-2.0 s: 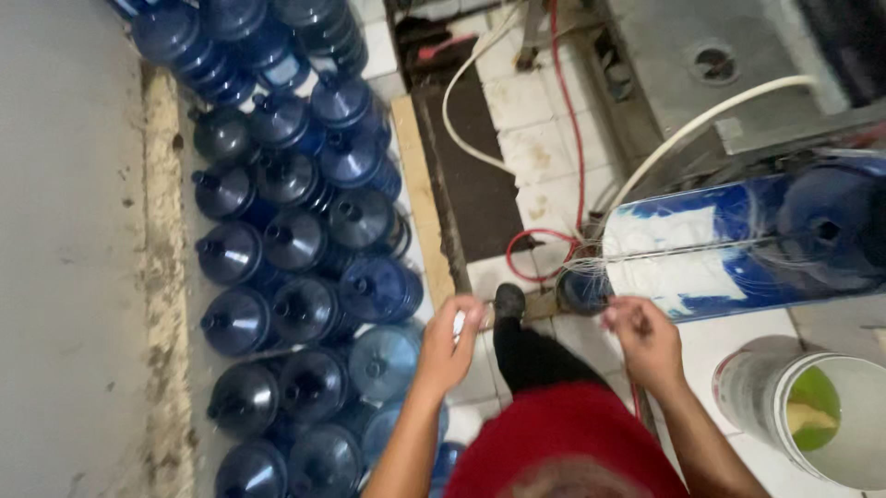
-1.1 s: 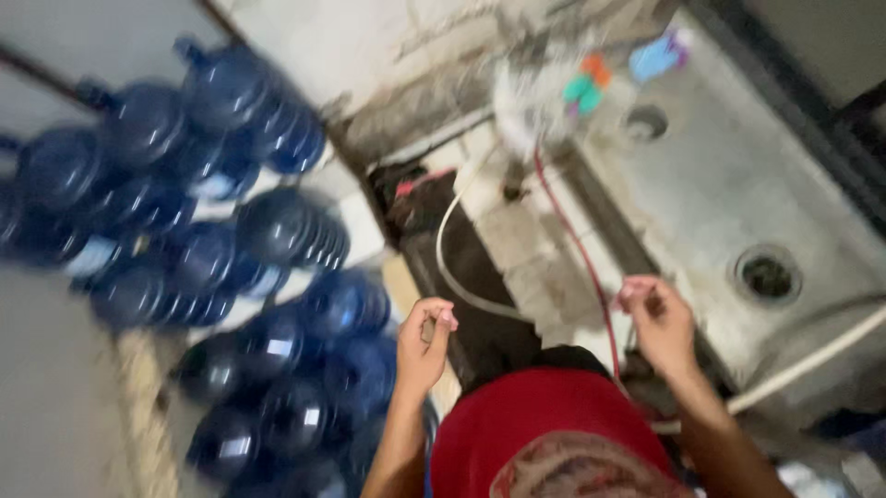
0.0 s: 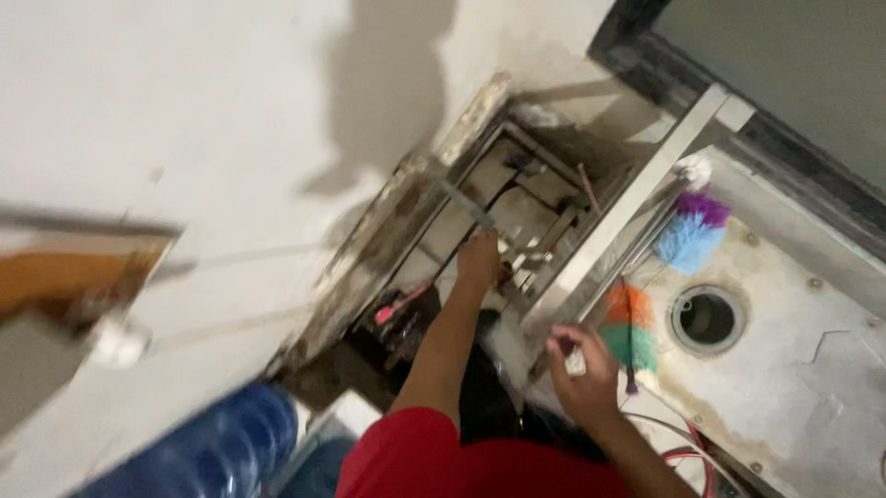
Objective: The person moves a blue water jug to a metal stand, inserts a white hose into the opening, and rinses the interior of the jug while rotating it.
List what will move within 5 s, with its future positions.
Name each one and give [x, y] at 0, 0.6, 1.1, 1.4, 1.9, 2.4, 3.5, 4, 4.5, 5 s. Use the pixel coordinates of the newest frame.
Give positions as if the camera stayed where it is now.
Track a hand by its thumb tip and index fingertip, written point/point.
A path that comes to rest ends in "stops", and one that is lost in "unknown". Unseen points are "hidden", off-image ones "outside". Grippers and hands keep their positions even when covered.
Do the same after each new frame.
white hose: [664, 426] [664, 426] [664, 426] [664, 426] outside outside outside outside outside [582, 429]
left hand: [491, 253]/[489, 239] [510, 221]/[499, 227] [783, 453]/[751, 439] outside outside outside outside outside outside outside/[646, 461]
right hand: [551, 342]/[558, 330] [604, 336]/[615, 326] outside outside outside outside outside outside outside outside

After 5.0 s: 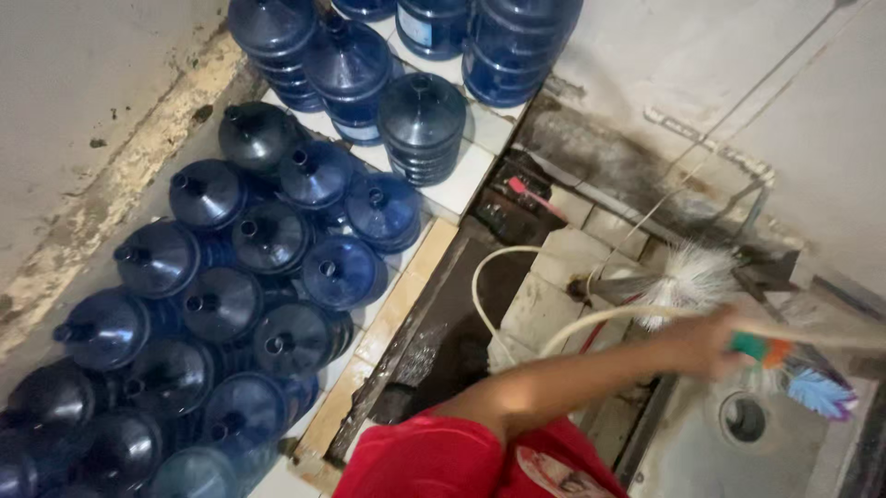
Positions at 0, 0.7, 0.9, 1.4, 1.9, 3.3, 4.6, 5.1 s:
white hose: [664, 313] [513, 304] [480, 319] [424, 361] [487, 248] [486, 214] [415, 200] [405, 178]
left hand: [751, 366]/[754, 335] [343, 466]/[328, 477] [396, 487]/[394, 487] [417, 395]/[411, 384] [442, 358]/[434, 359] [383, 308]/[382, 323] [350, 290]/[345, 307] [327, 271]/[329, 295]
right hand: [770, 156]/[753, 171] [513, 268]/[511, 273] [475, 282]/[475, 290] [413, 341]/[409, 354] [506, 165]/[486, 176] [495, 134]/[484, 146] [421, 111]/[413, 122] [411, 91]/[405, 100]

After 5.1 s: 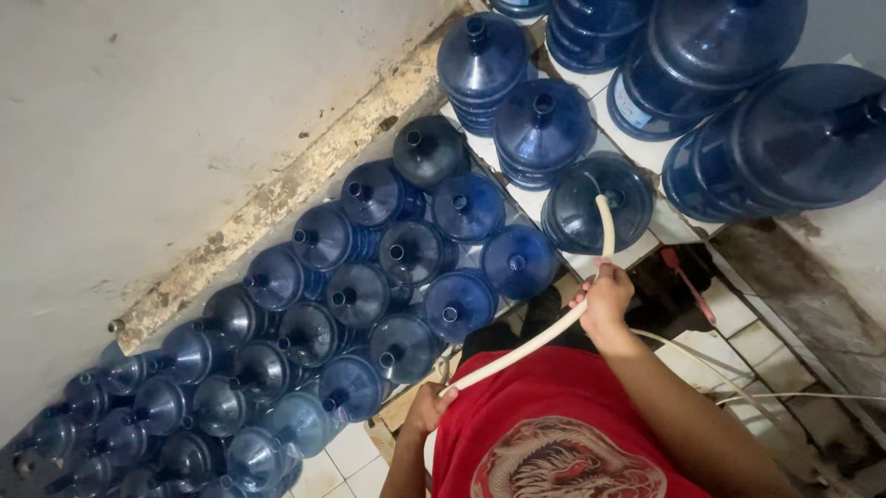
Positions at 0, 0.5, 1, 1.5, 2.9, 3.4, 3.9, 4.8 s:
white hose: [561, 326] [566, 365] [620, 398] [669, 454] [589, 370] [582, 308] [551, 292] [548, 279]
left hand: [458, 389]/[451, 398] [451, 402]/[438, 411] [512, 439]/[494, 434] outside/[558, 491] [499, 419]/[485, 427] [490, 380]/[482, 394] [458, 373]/[454, 392] [478, 360]/[472, 380]
right hand: [607, 260]/[595, 263] [631, 310]/[618, 309] [680, 330]/[661, 328] [718, 362]/[700, 359] [642, 293]/[633, 298] [624, 241]/[615, 240] [589, 228]/[583, 236] [576, 186]/[568, 184]

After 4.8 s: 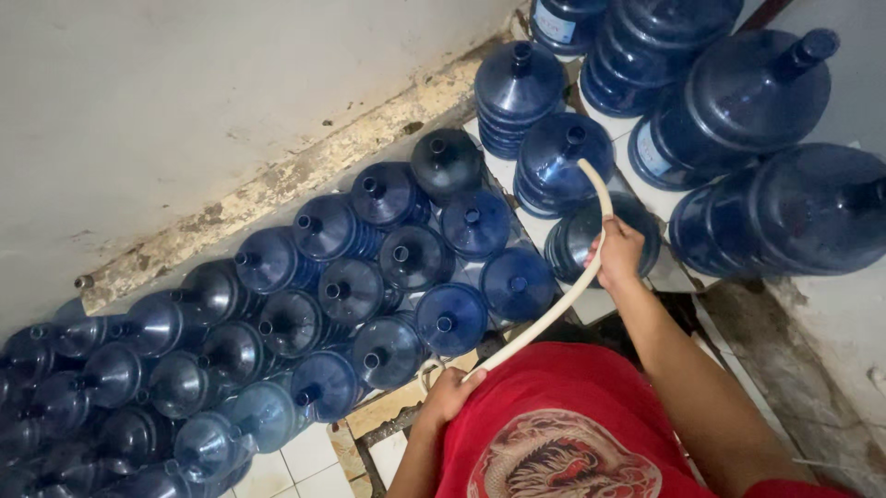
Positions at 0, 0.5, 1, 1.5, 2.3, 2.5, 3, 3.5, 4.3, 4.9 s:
white hose: [565, 302] [582, 275] [584, 314] [574, 337] [578, 254] [574, 246] [587, 253] [599, 243] [560, 203] [553, 186]
left hand: [484, 372]/[471, 392] [510, 357]/[498, 380] [520, 392]/[511, 406] [513, 414]/[510, 419] [505, 343]/[499, 371] [508, 334]/[500, 368] [505, 324]/[494, 356] [528, 320]/[506, 347] [507, 300]/[493, 334] [521, 272]/[519, 299]
right hand: [606, 216]/[597, 214] [615, 184]/[608, 195] [618, 214]/[609, 223] [600, 236]/[589, 232] [597, 162]/[587, 166] [595, 152]/[588, 157] [627, 172]/[620, 175] [629, 148]/[621, 154] [582, 108]/[577, 103] [565, 55]/[558, 53]

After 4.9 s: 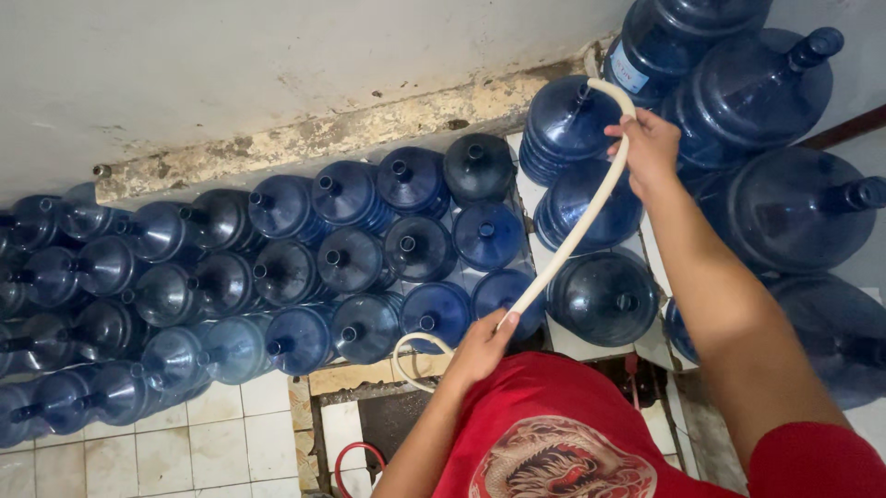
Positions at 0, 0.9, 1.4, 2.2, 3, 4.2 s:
white hose: [570, 242] [503, 233] [571, 234] [579, 251] [600, 263] [602, 228]
left hand: [513, 316]/[503, 338] [495, 241]/[495, 271] [546, 293]/[534, 293] [520, 315]/[509, 330] [537, 318]/[523, 333] [556, 289]/[547, 307]
right hand: [625, 119]/[618, 114] [551, 237]/[538, 230] [610, 153]/[604, 148] [641, 157]/[628, 160] [683, 165]/[668, 171] [669, 102]/[652, 113]

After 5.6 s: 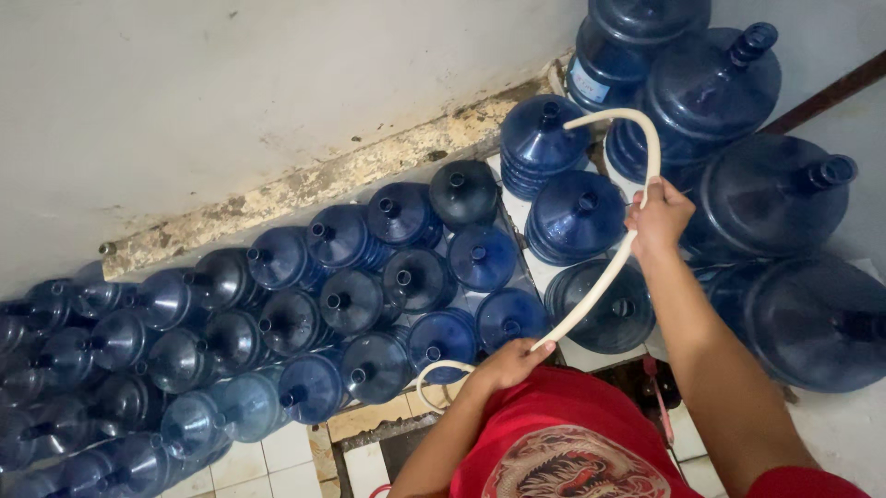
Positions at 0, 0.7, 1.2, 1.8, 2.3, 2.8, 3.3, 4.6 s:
white hose: [604, 281] [579, 319] [581, 331] [585, 374] [600, 375] [641, 358] [673, 360] [678, 475]
left hand: [551, 344]/[546, 354] [492, 396]/[481, 408] [457, 407]/[449, 426] [456, 419]/[449, 427] [470, 414]/[457, 423] [497, 406]/[490, 412] [529, 404]/[516, 398] [535, 453]/[522, 441]
right hand: [652, 179]/[640, 182] [621, 238]/[611, 230] [651, 258]/[630, 255] [652, 288]/[646, 287] [678, 279]/[667, 274] [760, 267]/[751, 246] [785, 269]/[773, 251] [835, 453]/[820, 445]

